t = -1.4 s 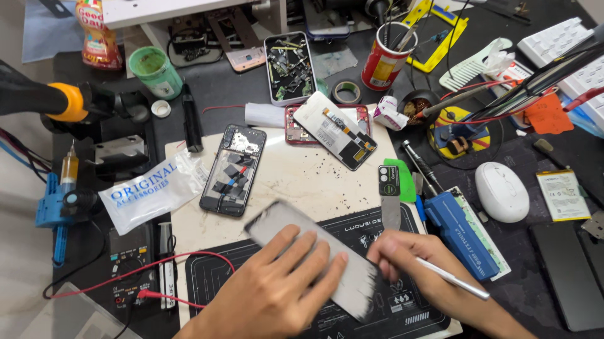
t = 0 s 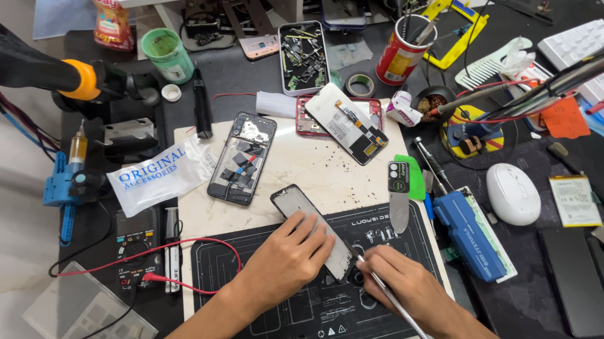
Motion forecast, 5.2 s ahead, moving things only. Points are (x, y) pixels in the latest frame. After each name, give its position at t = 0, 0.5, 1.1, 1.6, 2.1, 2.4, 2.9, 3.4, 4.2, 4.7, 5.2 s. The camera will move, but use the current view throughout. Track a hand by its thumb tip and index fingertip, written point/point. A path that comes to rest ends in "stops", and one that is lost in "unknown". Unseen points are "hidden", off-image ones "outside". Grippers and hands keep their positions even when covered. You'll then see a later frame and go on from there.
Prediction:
gray phone frame with black edges: (314, 233) (314, 233) (312, 233) (313, 234) (315, 234) (336, 235) (395, 238) (390, 234) (383, 227) (363, 226) (349, 234)
silver craft knife: (392, 297) (388, 296) (388, 292) (387, 289) (387, 291) (518, 247) (537, 209) (538, 207) (540, 208) (499, 261) (432, 250)
white computer mouse: (512, 194) (512, 194) (512, 194) (512, 194) (512, 194) (512, 194) (521, 192) (527, 193) (533, 195) (552, 203) (552, 203)
left hand: (312, 256)/(327, 232) (313, 258)/(326, 234) (312, 258)/(327, 235) (313, 260)/(329, 235) (315, 259)/(331, 237) (335, 259)/(353, 238) (398, 261)/(417, 242) (393, 260)/(413, 236) (385, 251)/(407, 228) (363, 253)/(386, 226) (350, 265)/(370, 241)
right hand: (363, 285)/(366, 271) (360, 281)/(359, 265) (358, 278)/(361, 265) (358, 277)/(359, 262) (361, 280)/(356, 263) (497, 203)/(498, 196) (508, 197)/(526, 175) (508, 198)/(525, 175) (510, 197)/(530, 175) (451, 229)/(445, 220) (381, 233)/(382, 244)

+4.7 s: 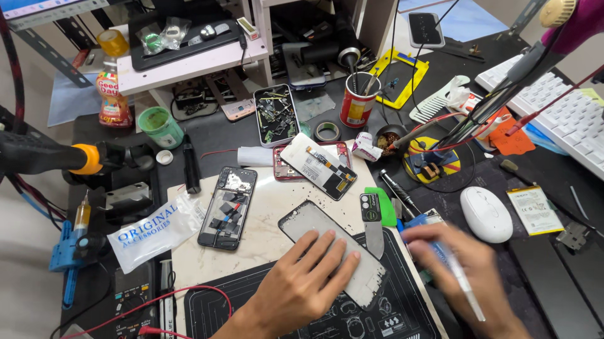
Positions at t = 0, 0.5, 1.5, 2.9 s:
gray phone frame with black edges: (332, 253) (322, 262) (313, 256) (327, 271)
silver craft knife: (458, 273) (403, 271) (410, 278) (389, 270)
left hand: (335, 278)/(351, 250) (325, 291)/(339, 266) (320, 285)/(333, 255) (333, 301)/(345, 278)
right hand: (413, 249)/(408, 241) (356, 260)/(359, 271) (363, 259)/(380, 260) (354, 265)/(355, 268)

